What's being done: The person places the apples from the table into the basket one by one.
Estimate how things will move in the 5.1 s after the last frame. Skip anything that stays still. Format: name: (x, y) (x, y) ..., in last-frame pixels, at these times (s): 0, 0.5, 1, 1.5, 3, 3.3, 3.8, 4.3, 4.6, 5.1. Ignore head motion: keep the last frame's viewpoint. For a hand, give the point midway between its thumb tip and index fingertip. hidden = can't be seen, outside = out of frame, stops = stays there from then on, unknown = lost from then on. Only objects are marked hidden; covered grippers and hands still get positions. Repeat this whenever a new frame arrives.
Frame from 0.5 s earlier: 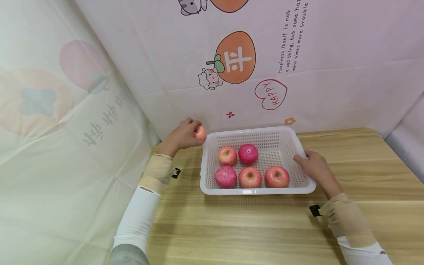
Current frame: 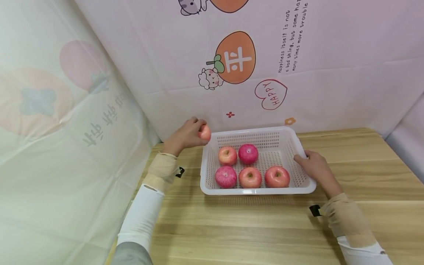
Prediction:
light red apple: (203, 133) (208, 134) (214, 133) (217, 133) (235, 131) (239, 131) (247, 132) (253, 133) (256, 134) (261, 134)
left hand: (210, 133) (216, 134) (220, 134) (225, 133) (241, 131) (246, 132) (254, 133) (261, 134) (263, 135) (269, 134)

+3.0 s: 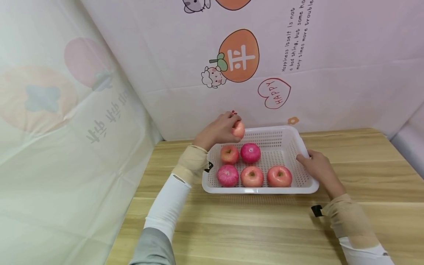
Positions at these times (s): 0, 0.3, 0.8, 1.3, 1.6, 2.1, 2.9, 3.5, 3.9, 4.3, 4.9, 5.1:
light red apple: (237, 130) (241, 130) (249, 131) (255, 132) (258, 133) (264, 133) (273, 136) (275, 139) (275, 141) (275, 143) (276, 147) (276, 148)
left hand: (244, 130) (248, 131) (257, 132) (263, 133) (266, 134) (272, 133) (280, 136) (282, 140) (283, 140) (281, 143) (283, 146) (283, 147)

